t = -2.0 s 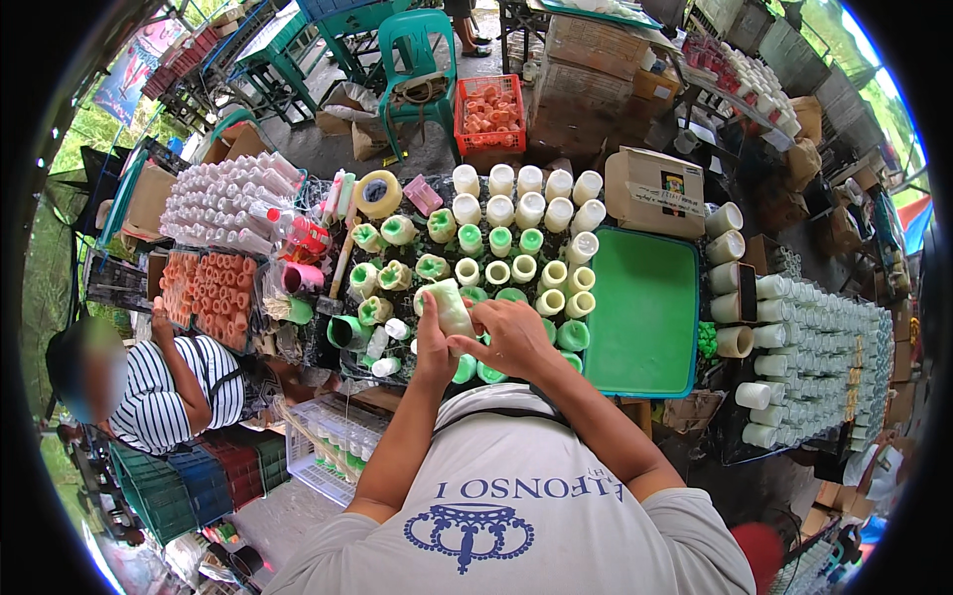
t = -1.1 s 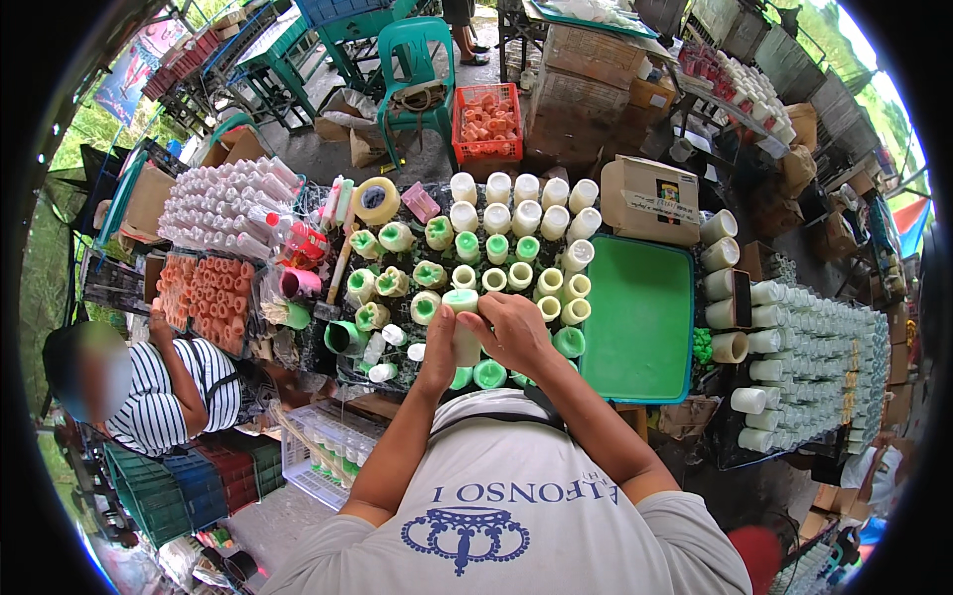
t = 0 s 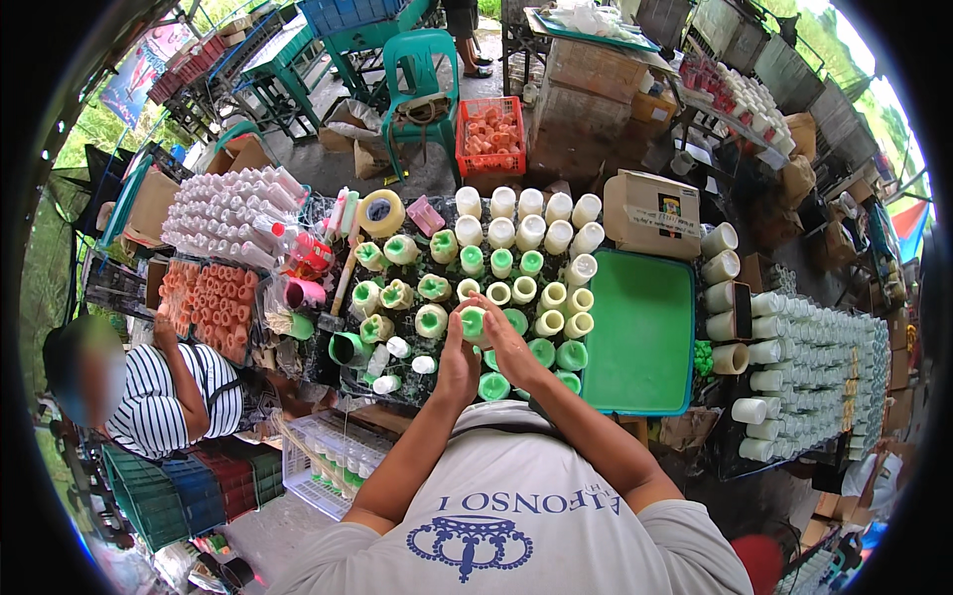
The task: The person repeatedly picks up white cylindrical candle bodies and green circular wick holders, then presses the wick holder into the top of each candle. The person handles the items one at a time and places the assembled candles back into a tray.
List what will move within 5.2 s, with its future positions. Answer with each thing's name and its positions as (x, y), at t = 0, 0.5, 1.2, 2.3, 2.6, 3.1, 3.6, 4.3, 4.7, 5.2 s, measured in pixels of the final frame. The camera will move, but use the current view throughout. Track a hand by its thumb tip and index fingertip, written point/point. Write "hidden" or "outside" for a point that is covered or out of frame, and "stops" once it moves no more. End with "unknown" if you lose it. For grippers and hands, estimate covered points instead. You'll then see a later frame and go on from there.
cream flexible candle mold: (474, 326) (481, 323) (485, 318) (478, 316) (476, 318) (473, 323) (485, 322) (497, 332) (473, 312) (477, 305)
white figure candle with green base: (472, 320) (476, 320) (484, 316) (478, 316) (473, 321) (463, 342) (480, 348) (490, 352) (457, 323) (466, 322)
right hand: (488, 311)/(470, 298) (497, 316)/(486, 298) (508, 306)/(486, 290) (506, 301)/(486, 285) (500, 308)/(483, 298) (496, 312)/(488, 310) (515, 301)/(496, 304) (500, 298)/(495, 313) (486, 313)/(484, 291) (499, 307)/(496, 286)

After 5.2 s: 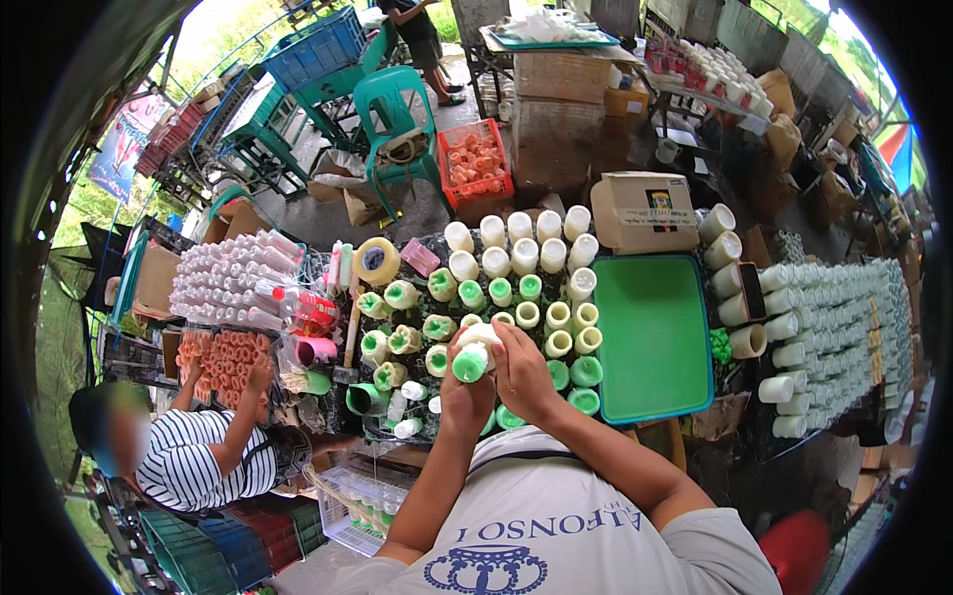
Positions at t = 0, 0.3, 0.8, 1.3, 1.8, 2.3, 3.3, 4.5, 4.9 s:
white figure candle with green base: (471, 361) (470, 370) (501, 381) (484, 354) (489, 364) (491, 380) (507, 391) stops
left hand: (453, 349)/(469, 327) (448, 349)/(465, 333) (454, 345)/(473, 346) (431, 347)/(464, 329) (457, 347)/(474, 329) (456, 341)/(483, 331) (451, 343)/(470, 353) (450, 340)/(467, 346) (468, 340)/(473, 345)
right hand: (499, 343)/(494, 322) (502, 343)/(497, 330) (500, 343)/(488, 346) (496, 342)/(478, 330) (502, 338)/(496, 327) (512, 332)/(504, 345) (485, 373)/(483, 381) (487, 366)/(485, 383) (486, 367)/(500, 367)

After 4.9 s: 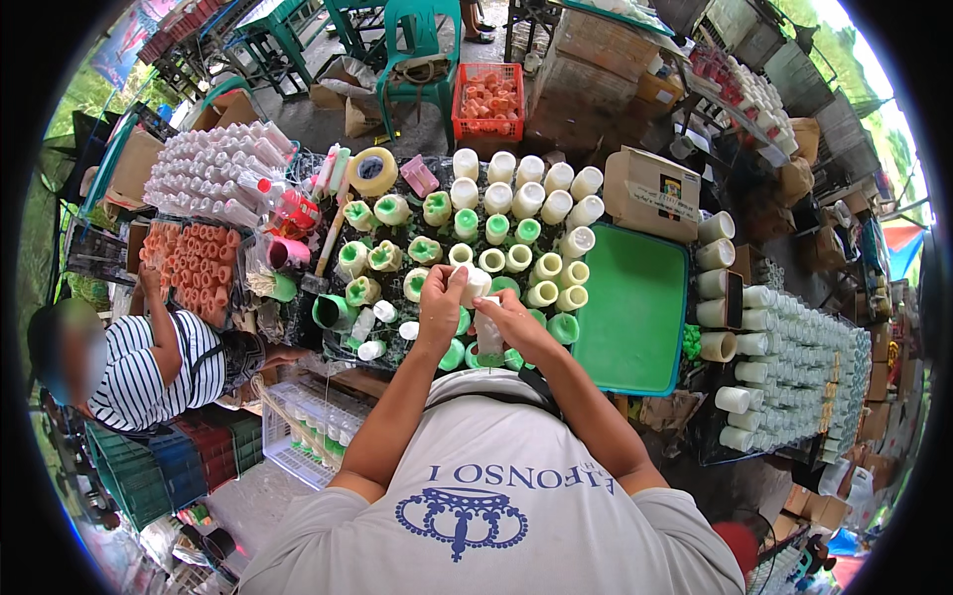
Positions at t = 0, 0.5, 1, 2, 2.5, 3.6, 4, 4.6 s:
cream flexible candle mold: (472, 284) (466, 282) (475, 288) (450, 277) (475, 332) (435, 373) (405, 407) (390, 391)
white figure candle with green base: (488, 332) (496, 328) (507, 332) (508, 327) (512, 277) (510, 260) (393, 352) (397, 346)
left hand: (461, 267)/(463, 273) (465, 266)/(459, 274) (485, 277)/(469, 284) (435, 260)/(439, 270) (476, 295)/(487, 319) (410, 370)/(429, 350) (384, 411)/(392, 391) (369, 393)/(379, 377)
right hand: (475, 299)/(485, 302) (479, 302)/(481, 293) (487, 296)/(483, 302) (499, 288)/(494, 294) (530, 252)/(525, 240) (508, 261)/(511, 236) (403, 359)/(392, 338) (402, 351)/(389, 339)

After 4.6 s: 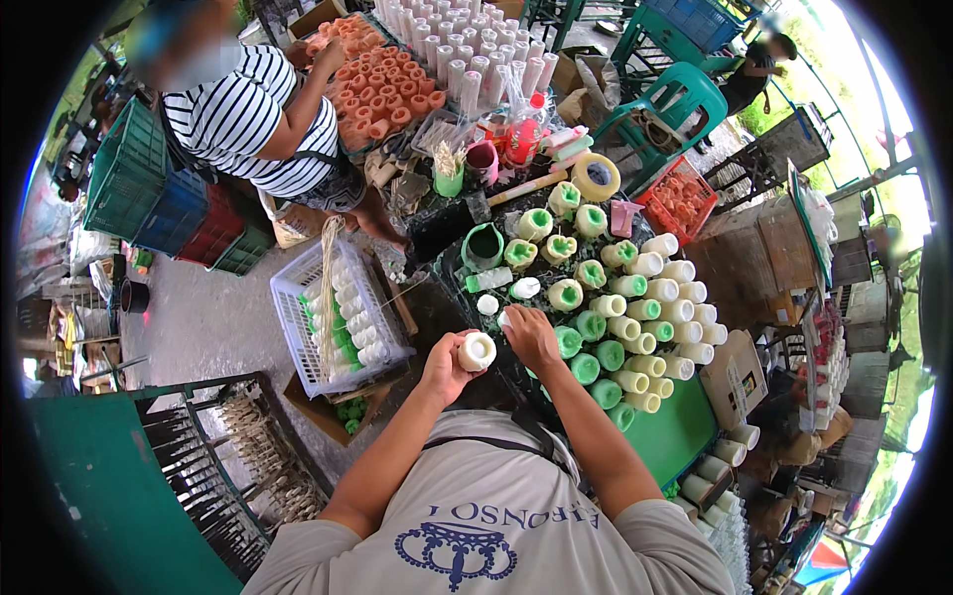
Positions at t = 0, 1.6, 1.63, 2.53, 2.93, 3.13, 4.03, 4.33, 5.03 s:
cream flexible candle mold: (476, 351) (620, 412) (623, 417) (624, 418) (605, 400) (602, 395) (602, 391) (613, 387) (694, 361)
white figure candle with green base: (505, 320) (530, 321) stops
left hand: (459, 337)/(476, 332) (600, 411)/(611, 391) (602, 411)/(614, 391) (608, 424)/(609, 407) (593, 400)/(586, 391) (584, 396)/(573, 390) (585, 394)/(585, 379) (589, 389)/(590, 371) (612, 376)/(617, 365)
right hand: (507, 328)/(508, 310) (612, 422)/(627, 412) (615, 421)/(630, 409) (616, 420)/(627, 419) (597, 402)/(603, 406) (592, 401)/(599, 404) (589, 399)/(597, 400) (602, 400)/(614, 397) (682, 376)/(697, 362)

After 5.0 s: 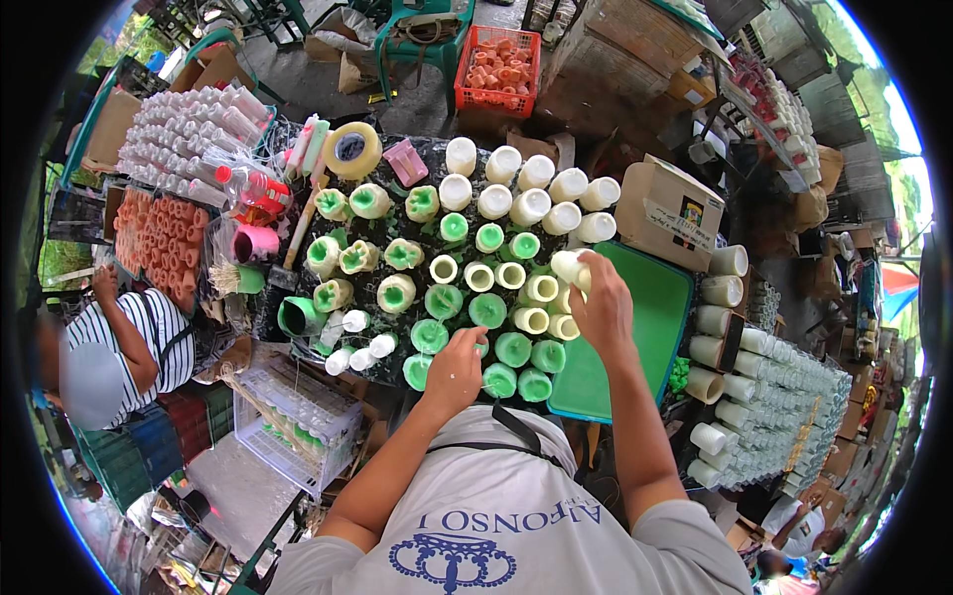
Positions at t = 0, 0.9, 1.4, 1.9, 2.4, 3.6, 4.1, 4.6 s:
cream flexible candle mold: (570, 269) (548, 245) (543, 252) hidden hidden (556, 273) stops
cream candle mold filled with green-topped wax: (523, 245) (523, 245) (523, 245) (517, 244) (541, 255) (501, 381) (480, 378) (474, 374)
left hand: (483, 350)/(483, 332) (469, 369)/(461, 355) (453, 379)/(445, 367) (462, 378)/(454, 365) (464, 376)/(459, 362) (476, 378)/(501, 341) (472, 384)/(483, 343) (479, 377)/(469, 337)
right hand: (574, 287)/(580, 261) (555, 252)/(548, 241) (556, 258)/(542, 240) (524, 251)/(514, 235) (553, 271)/(540, 244) (548, 377)/(515, 340) (502, 373)/(502, 372) (496, 364)/(502, 369)

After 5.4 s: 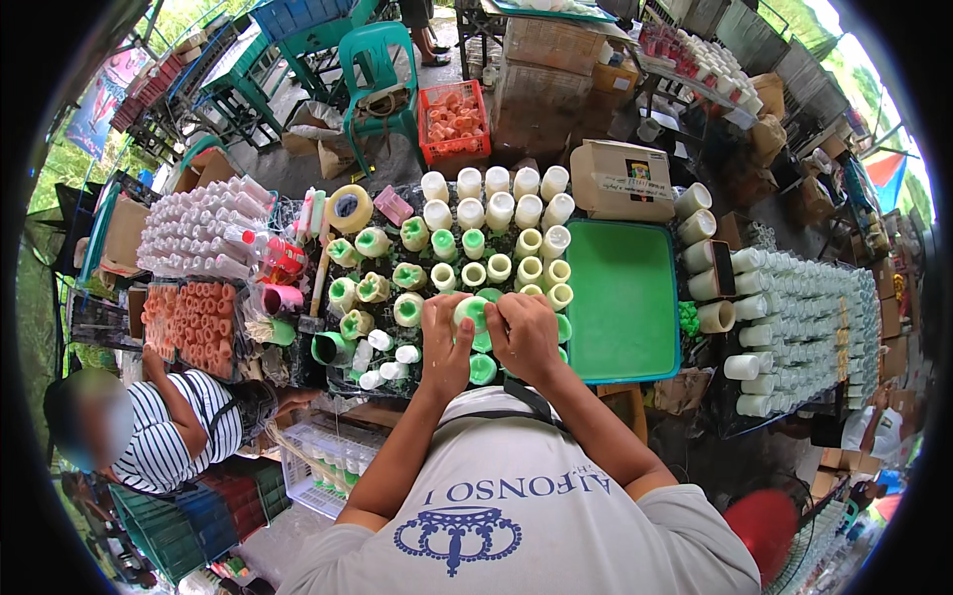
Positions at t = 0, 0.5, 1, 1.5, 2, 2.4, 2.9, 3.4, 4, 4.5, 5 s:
cream candle mold filled with green-topped wax: (474, 317) (469, 318) (473, 329) (472, 329) (462, 312) (473, 312) (482, 308) (494, 303) (499, 298) (494, 300) (483, 298)
left hand: (471, 318)/(467, 297) (446, 312)/(468, 300) (455, 321)/(480, 313) (453, 319)/(481, 314) (441, 307)/(463, 298) (462, 302)/(476, 288) (460, 305)/(485, 287) (473, 301)/(490, 280) (473, 296)/(489, 272) (469, 294)/(487, 275) (451, 290)/(473, 287)
right hand: (489, 307)/(505, 320) (491, 305)/(496, 327) (484, 308)/(495, 324) (485, 308)/(496, 330) (499, 298)/(501, 303) (491, 295)/(469, 278) (503, 296)/(482, 279) (506, 299)/(504, 273) (511, 295)/(504, 265) (519, 289)/(504, 263) (508, 288)/(495, 279)

